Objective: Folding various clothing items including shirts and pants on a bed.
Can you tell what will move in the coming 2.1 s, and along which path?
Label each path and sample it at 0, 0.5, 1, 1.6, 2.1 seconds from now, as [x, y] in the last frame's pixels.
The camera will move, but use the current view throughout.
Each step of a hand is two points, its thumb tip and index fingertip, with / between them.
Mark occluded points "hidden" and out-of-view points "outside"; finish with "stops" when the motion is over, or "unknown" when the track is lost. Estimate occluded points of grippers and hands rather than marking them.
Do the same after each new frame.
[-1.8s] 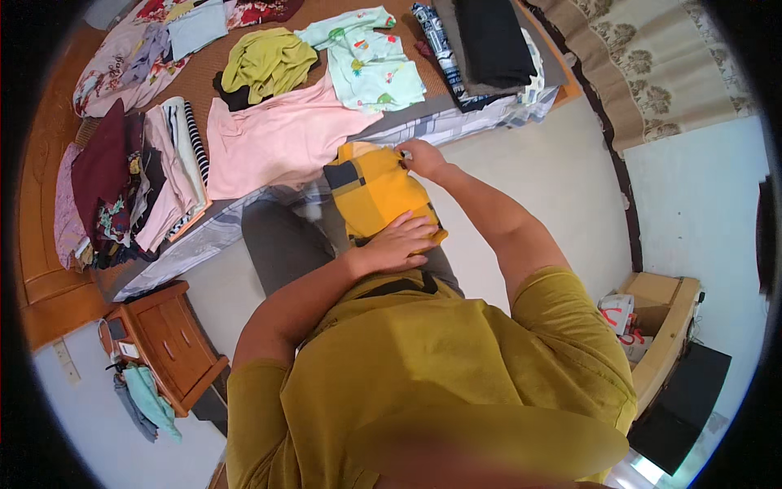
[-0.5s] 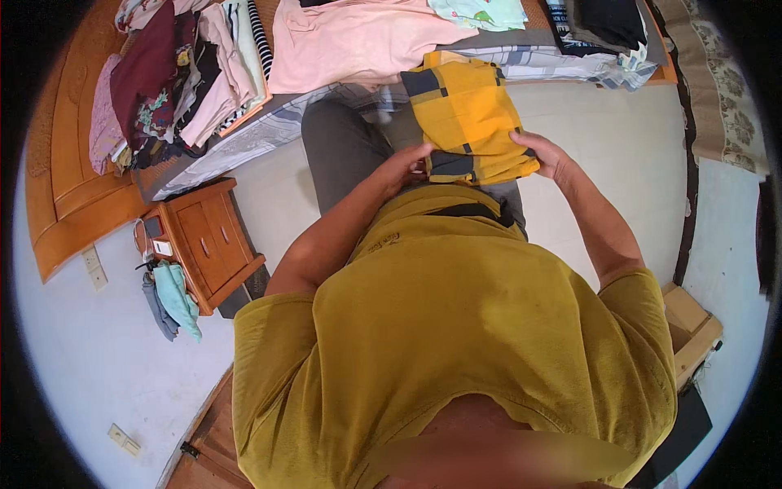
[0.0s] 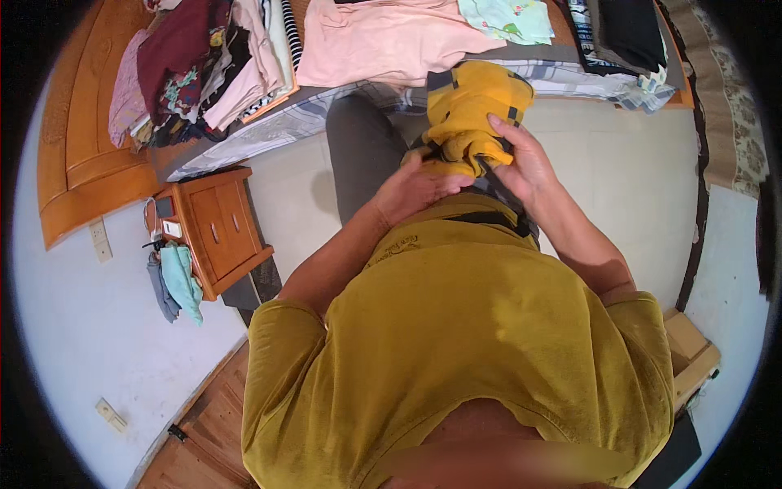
yellow and dark checked garment: [474, 116] [428, 123] hidden [148, 43] [160, 53]
left hand: [422, 146]/[460, 151] [423, 136]/[435, 122] unknown
right hand: [495, 117]/[480, 109] [444, 150]/[437, 137] [444, 157]/[437, 160] [454, 156]/[448, 159] [450, 155]/[444, 158]

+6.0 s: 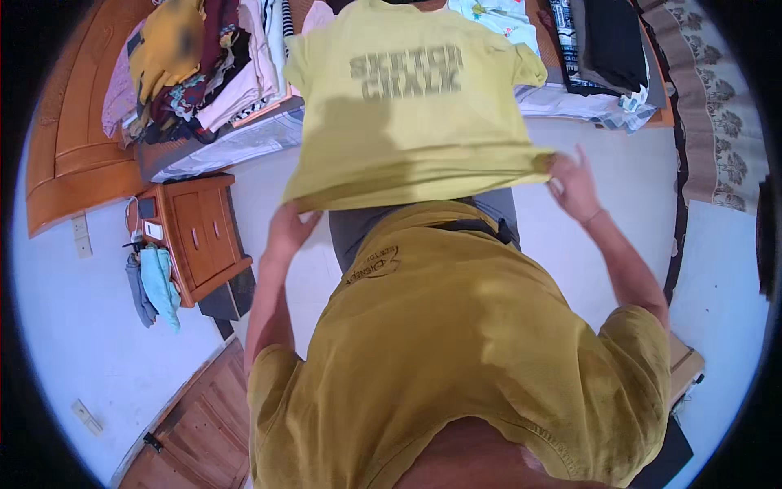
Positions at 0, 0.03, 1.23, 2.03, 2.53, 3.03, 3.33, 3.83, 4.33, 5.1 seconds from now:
light yellow printed T-shirt: [413, 104] [413, 111] [413, 125] [414, 124] [414, 93] [421, 168] [419, 161] [420, 157] [419, 159] [394, 90]
left hand: [313, 209]/[301, 192] [322, 216]/[311, 201] [305, 216]/[296, 200] [317, 208]/[317, 206] [241, 146]/[247, 136] [332, 243]/[335, 246] [331, 120]/[326, 110] [367, 103]/[361, 97] [353, 99]/[353, 100] [183, 50]/[182, 42]
right hand: [563, 172]/[557, 158] [552, 185]/[547, 173] [539, 193]/[541, 188] [530, 192]/[531, 184] [593, 112]/[585, 108] [542, 206]/[532, 202] [500, 106]/[500, 96] [481, 93]/[488, 93] [475, 115]/[468, 100] [637, 4]/outside

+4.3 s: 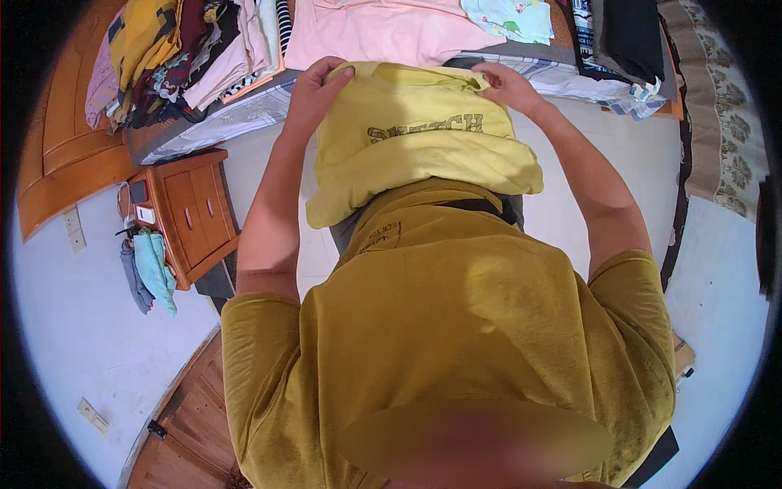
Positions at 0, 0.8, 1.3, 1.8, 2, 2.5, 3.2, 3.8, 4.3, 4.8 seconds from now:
light yellow printed T-shirt: [422, 134] [411, 72] [407, 111] [417, 145] [438, 142] [442, 140] [320, 194] [373, 213] [384, 209] [407, 211]
left hand: [351, 70]/[350, 72] [150, 33]/[151, 24] [263, 112]/[266, 108] [393, 119]/[401, 105] [411, 115]/[415, 86] [426, 122]/[417, 98] [197, 258]/[227, 250] [316, 331]/[357, 356] [300, 338]/[339, 359] [293, 353]/[306, 356]

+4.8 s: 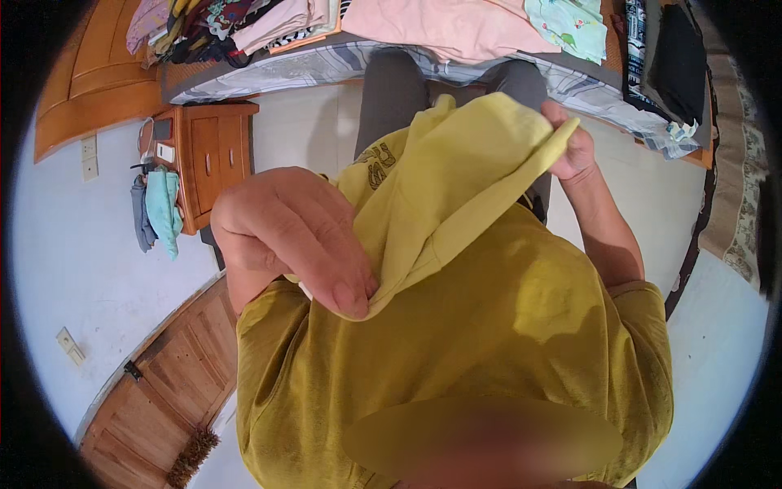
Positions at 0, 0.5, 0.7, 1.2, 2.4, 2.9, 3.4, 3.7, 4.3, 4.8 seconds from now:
light yellow printed T-shirt: [450, 183] [440, 130] [416, 152] [386, 154] outside [405, 5] [719, 181] [467, 83] [467, 103] [480, 84]
left hand: [318, 297]/[337, 300] [262, 162]/[272, 110] [267, 174]/[273, 120] [257, 185]/[247, 125] unknown
right hand: [574, 137]/[553, 132] [580, 136]/[555, 109] [544, 171]/[528, 162] [450, 158]/[450, 149] unknown

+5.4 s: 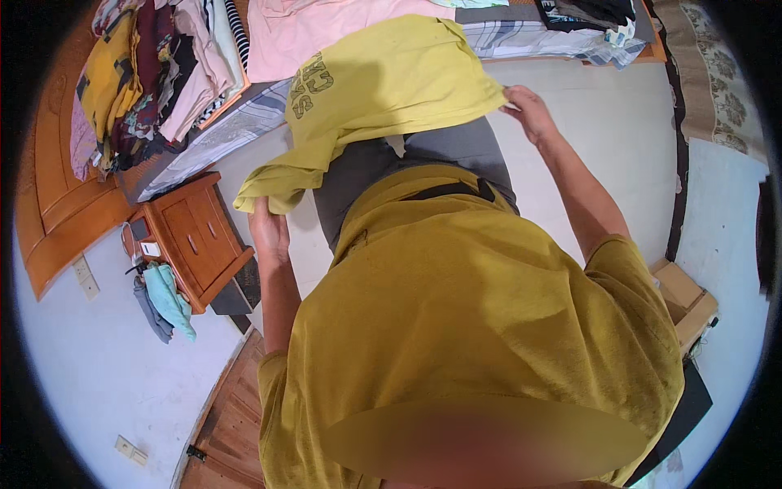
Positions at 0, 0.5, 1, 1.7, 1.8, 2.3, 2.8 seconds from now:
light yellow printed T-shirt: [385, 88] [383, 90] [391, 115] [390, 113] [392, 113] [389, 108] [286, 94]
left hand: [260, 189]/[261, 176] [269, 196]/[270, 183] [287, 220]/[290, 208] [288, 214]/[293, 202] [289, 211]/[292, 199] [274, 203]/[274, 189] [110, 113]/[121, 101]
right hand: [507, 91]/[502, 94] [479, 93]/[478, 92] [502, 66]/[504, 63] [487, 38]/[477, 42] [476, 35]/[465, 41] [493, 126]/[492, 133] outside

